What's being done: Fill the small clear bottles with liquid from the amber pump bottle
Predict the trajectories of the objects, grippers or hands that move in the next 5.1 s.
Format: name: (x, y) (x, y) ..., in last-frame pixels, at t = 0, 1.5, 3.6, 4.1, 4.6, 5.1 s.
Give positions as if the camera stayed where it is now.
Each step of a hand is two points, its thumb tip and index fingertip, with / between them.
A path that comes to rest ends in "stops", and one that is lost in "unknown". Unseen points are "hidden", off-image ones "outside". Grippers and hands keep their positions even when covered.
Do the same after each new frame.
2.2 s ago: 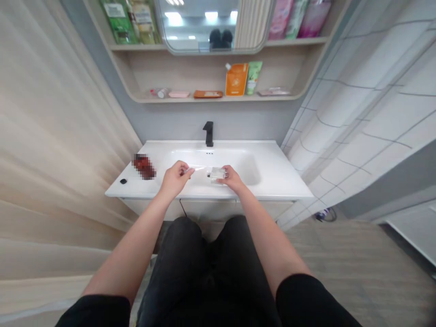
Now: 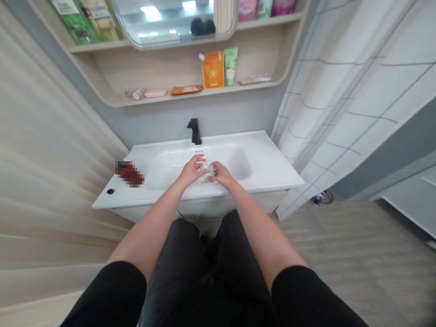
small clear bottle: (210, 172) (205, 175) (259, 148) stops
small clear bottle: hidden hidden hidden hidden (136, 158) (127, 139)
white pump top with tube: (205, 166) (202, 171) (265, 141) stops
white pump top with tube: hidden hidden hidden hidden (127, 155) (115, 129)
left hand: (206, 170)/(204, 156) (197, 174)/(195, 162) (180, 182)/(183, 180) (114, 145)/(113, 148) (135, 152)/(127, 158) (115, 131)/(110, 129)
right hand: (206, 179)/(210, 167) (205, 180)/(209, 169) (199, 171)/(202, 166) (206, 167)/(208, 183) (204, 164)/(204, 181) (206, 167)/(205, 182)

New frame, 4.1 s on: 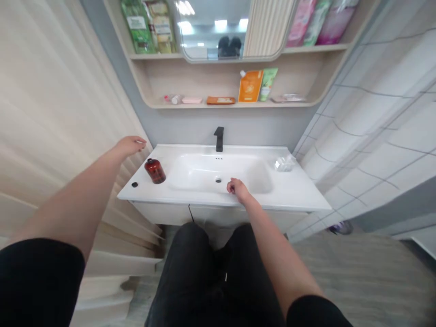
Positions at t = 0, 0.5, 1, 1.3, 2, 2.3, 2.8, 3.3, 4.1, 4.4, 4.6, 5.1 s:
small clear bottle: hidden (162, 156) (160, 137) (201, 169) (222, 183) stops
white pump top with tube: hidden (155, 152) (151, 127) (194, 160) (221, 177) (220, 177) (220, 177) (220, 177) (220, 177) (221, 177) (221, 177) (218, 174)
left hand: (148, 142)/(145, 144) (164, 151)/(154, 155) (152, 129)/(147, 127) (198, 156)/(196, 157) (224, 182)/(224, 175) (225, 183)/(224, 179) (225, 184)/(219, 175) (225, 183)/(217, 177) (225, 183)/(218, 177) (225, 183)/(218, 177) (225, 183)/(217, 177) (225, 179)/(220, 176)
right hand: (230, 175)/(229, 192) (228, 172)/(225, 189) (230, 176)/(226, 190) (222, 178)/(220, 182) (215, 191)/(220, 177) stops

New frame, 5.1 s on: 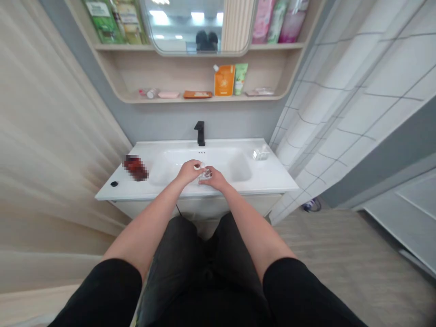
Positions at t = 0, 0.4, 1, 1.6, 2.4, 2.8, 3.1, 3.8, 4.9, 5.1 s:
amber bottle: (136, 168) (136, 168) (136, 168) (136, 168) (136, 168) (136, 166) (154, 161) (189, 165) stops
white pump top with tube: (200, 166) (200, 161) (161, 187) (121, 197) hidden hidden (131, 182) stops
left hand: (207, 171)/(202, 168) (202, 165)/(203, 158) (166, 187)/(156, 186) (124, 197)/(123, 194) unknown

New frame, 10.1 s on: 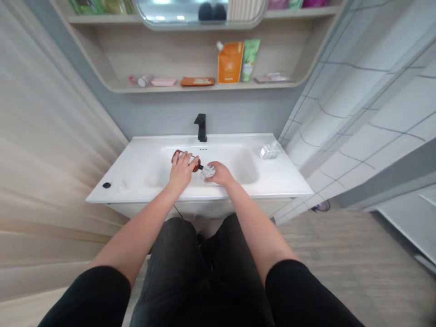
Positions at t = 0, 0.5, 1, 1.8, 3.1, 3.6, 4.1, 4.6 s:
amber bottle: (187, 161) (187, 158) (188, 155) (191, 150) (191, 150) (182, 168) stops
small clear bottle: (208, 172) (209, 171) (208, 170) (210, 168) (211, 167) (209, 166) (255, 164) (279, 169)
left hand: (189, 168)/(199, 158) (190, 165)/(200, 157) (192, 163)/(202, 155) (196, 160)/(206, 154) (194, 159)/(202, 149) (189, 170)/(179, 164) (192, 173)/(182, 165) (192, 174)/(182, 165)
right hand: (206, 180)/(207, 166) (204, 180)/(207, 166) (204, 178)/(207, 165) (204, 176)/(208, 163) (203, 174)/(209, 161) (204, 172)/(212, 160) (251, 167)/(263, 161) (274, 166)/(288, 165)

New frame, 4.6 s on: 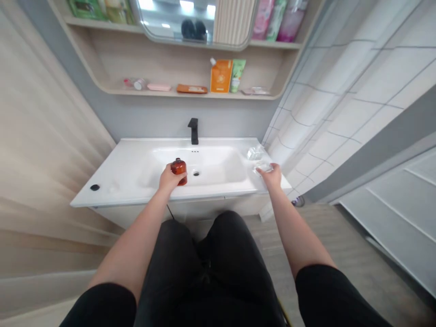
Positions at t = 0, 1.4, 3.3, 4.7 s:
amber bottle: (179, 172) (195, 171) (197, 172) (217, 234)
black bottle cap: (95, 187) (95, 187) (86, 188) (210, 227)
left hand: (186, 174)/(176, 166) (183, 177)/(186, 169) (101, 184)/(96, 185) (208, 240)/(206, 210)
right hand: (259, 166)/(271, 165) (190, 180)/(196, 169) (193, 180)/(198, 169) (208, 256)/(211, 219)

